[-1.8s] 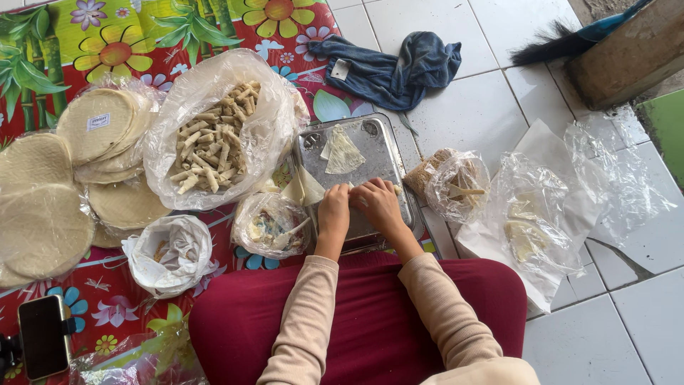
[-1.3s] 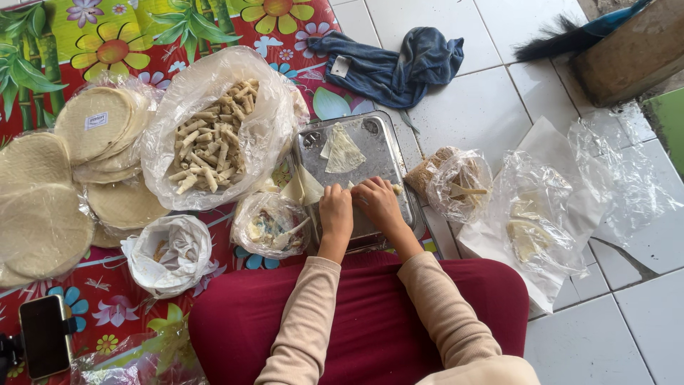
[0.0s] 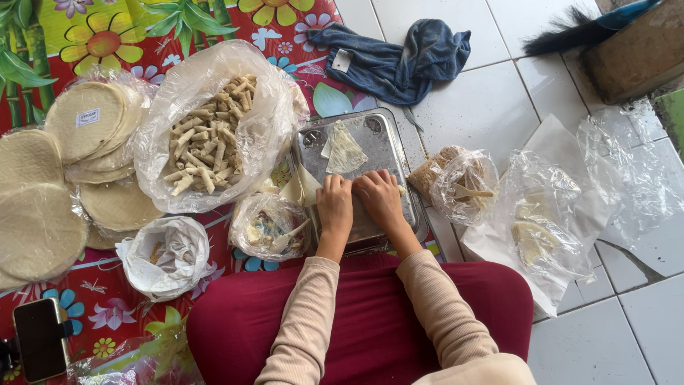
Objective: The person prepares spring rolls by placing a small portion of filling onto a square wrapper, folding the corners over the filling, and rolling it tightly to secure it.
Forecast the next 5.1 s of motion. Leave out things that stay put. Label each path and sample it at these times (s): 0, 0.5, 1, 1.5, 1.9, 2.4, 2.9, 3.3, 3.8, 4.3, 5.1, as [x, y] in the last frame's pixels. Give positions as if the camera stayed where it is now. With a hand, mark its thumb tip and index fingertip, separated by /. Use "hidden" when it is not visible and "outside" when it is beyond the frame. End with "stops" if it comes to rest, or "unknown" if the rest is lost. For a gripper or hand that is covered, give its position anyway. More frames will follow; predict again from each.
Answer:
thin spring roll wrapper: [345, 152] [345, 152] [345, 152] [348, 148] [347, 149] [342, 201] [339, 210] [341, 211] [341, 209] [339, 206] [337, 204]
small wooden spoon: [474, 194] [474, 194] [474, 194] [468, 190] [482, 191] [391, 197] [353, 219] [366, 210] [471, 195] [473, 200] [473, 200]
left hand: [348, 190]/[350, 184] [357, 180]/[353, 169] [254, 152]/[248, 148] [342, 168]/[335, 156] [340, 160]/[339, 152] [328, 209]/[322, 198] [326, 217]/[317, 209] [334, 211]/[326, 200] [339, 211]/[340, 207] stops
right hand: [355, 189]/[356, 185] [396, 163]/[404, 149] [478, 198]/[493, 181] [475, 187]/[466, 187] [502, 195]/[493, 193] [407, 198]/[397, 194] [367, 225]/[356, 214] [376, 212]/[372, 206] [472, 196]/[474, 193] [351, 212]/[362, 207] [344, 211]/[345, 206]

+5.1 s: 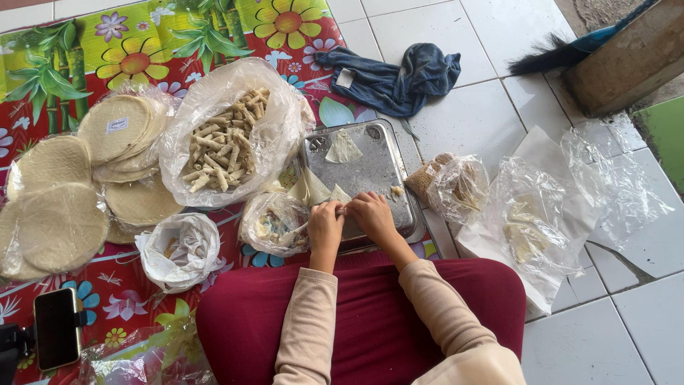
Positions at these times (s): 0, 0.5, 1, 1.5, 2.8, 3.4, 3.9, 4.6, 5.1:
thin spring roll wrapper: [340, 199] [339, 197] [339, 195] [338, 194] [335, 190] [340, 186] [337, 176] hidden hidden
left hand: [342, 215]/[340, 205] [337, 204]/[337, 202] [339, 203]/[335, 201] [339, 203]/[337, 201] [336, 197]/[333, 189] [338, 197]/[333, 181] [333, 179]/[332, 171] [320, 156]/[310, 147] [334, 154]/[330, 149]
right hand: [347, 210]/[348, 206] [343, 208]/[347, 205] [343, 202]/[346, 199] [344, 199]/[344, 197] [341, 193]/[341, 190] [342, 186]/[345, 181] [399, 157]/[398, 150] [466, 209]/[474, 198] [475, 194]/[471, 186]

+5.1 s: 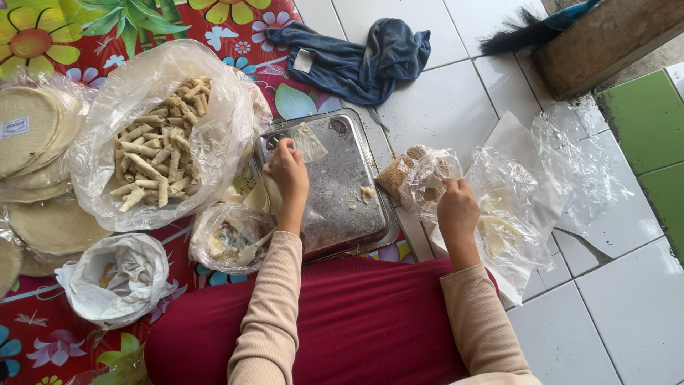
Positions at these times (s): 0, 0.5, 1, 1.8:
thin spring roll wrapper: [308, 144] [320, 199] [317, 216] [323, 215]
small wooden spoon: [440, 184] [446, 190] [406, 200] [354, 211]
left hand: [298, 151]/[292, 145] [308, 191]/[305, 187] [302, 224]/[297, 218] [309, 217]/[304, 217]
right hand: [451, 191]/[446, 182] [466, 200]/[453, 191] [427, 208]/[417, 200] [375, 214]/[365, 208]

